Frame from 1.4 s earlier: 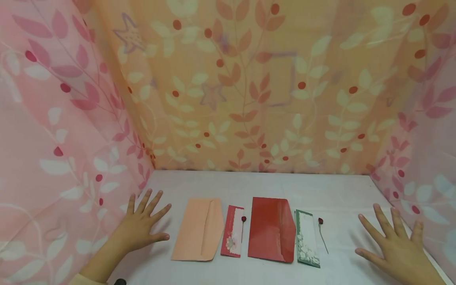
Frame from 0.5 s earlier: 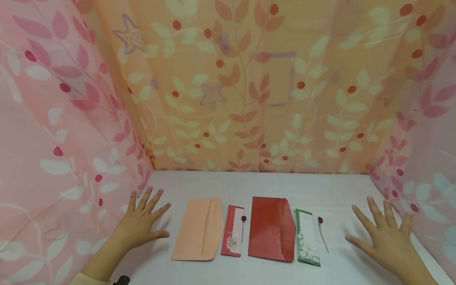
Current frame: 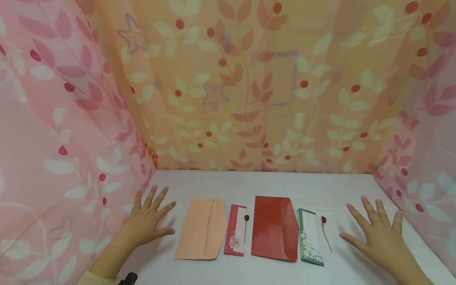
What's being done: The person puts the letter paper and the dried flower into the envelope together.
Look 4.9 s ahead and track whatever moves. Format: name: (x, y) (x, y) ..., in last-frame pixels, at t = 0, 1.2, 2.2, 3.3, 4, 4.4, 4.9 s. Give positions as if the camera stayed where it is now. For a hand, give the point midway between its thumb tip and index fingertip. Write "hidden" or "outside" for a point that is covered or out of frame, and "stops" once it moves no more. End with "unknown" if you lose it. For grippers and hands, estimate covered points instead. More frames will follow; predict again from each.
left hand: (173, 219) (190, 223) (202, 222) (209, 219) (207, 232) stops
right hand: (345, 222) (309, 217) (280, 219) (236, 225) (218, 230) stops

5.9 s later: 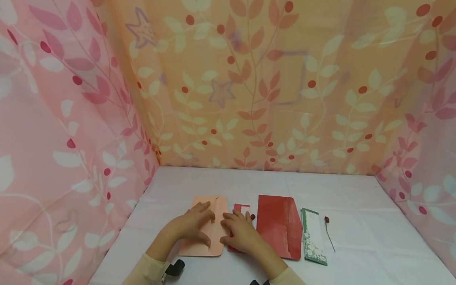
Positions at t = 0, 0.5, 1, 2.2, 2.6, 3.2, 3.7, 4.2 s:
dried red rose with stem: (252, 220) (252, 220) (252, 220) (251, 221) (253, 221) (261, 224) stops
right hand: (219, 233) (220, 233) (219, 230) (239, 239) (241, 240) (242, 241) (242, 238) (242, 237)

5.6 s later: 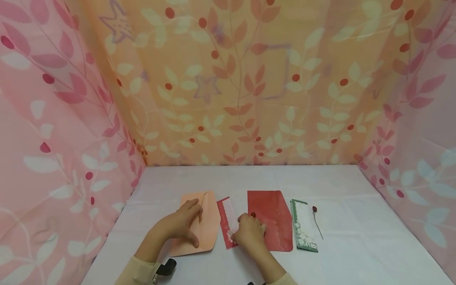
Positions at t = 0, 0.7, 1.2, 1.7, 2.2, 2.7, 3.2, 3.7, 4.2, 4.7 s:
red-bordered floral letter paper: (229, 222) (232, 224) (235, 219) (225, 219) (219, 222) (216, 222) (213, 222) (210, 221) stops
right hand: (234, 233) (237, 231) (239, 222) (231, 221) (224, 223) (221, 222) (218, 221) (215, 221) (212, 219) (211, 218)

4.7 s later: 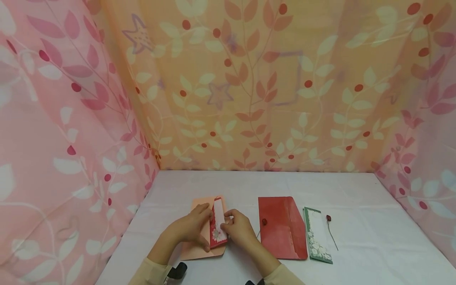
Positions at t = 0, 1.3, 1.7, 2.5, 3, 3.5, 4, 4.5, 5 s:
right hand: (221, 223) (219, 220) (217, 218) (212, 221) (212, 220) (218, 218) (226, 220) (240, 225) (252, 226)

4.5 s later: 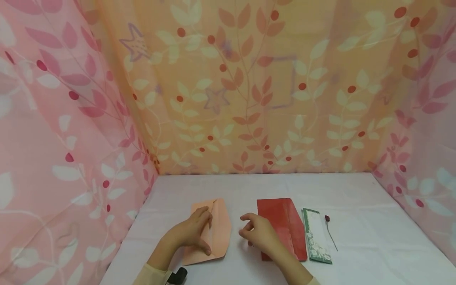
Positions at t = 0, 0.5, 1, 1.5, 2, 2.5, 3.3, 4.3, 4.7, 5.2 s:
dried red rose with stem: (261, 231) (261, 231) (261, 231) (260, 232) (260, 232) (260, 231) (254, 225) (238, 220) (235, 220) (226, 220)
right hand: (239, 228) (251, 229) (260, 235) (259, 237) (259, 236) (262, 236) (255, 229) (237, 224) (234, 224) (224, 224)

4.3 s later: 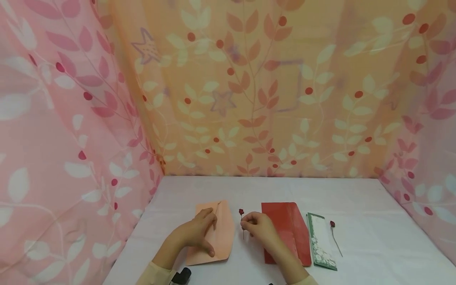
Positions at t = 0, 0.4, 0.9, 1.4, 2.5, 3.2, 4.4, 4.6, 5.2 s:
dried red rose with stem: (242, 221) (239, 221) (231, 221) (227, 222) (215, 222) (214, 222) hidden hidden (214, 225)
right hand: (241, 225) (238, 226) (228, 226) (223, 227) (213, 230) (209, 227) (209, 228) (211, 226) (213, 223)

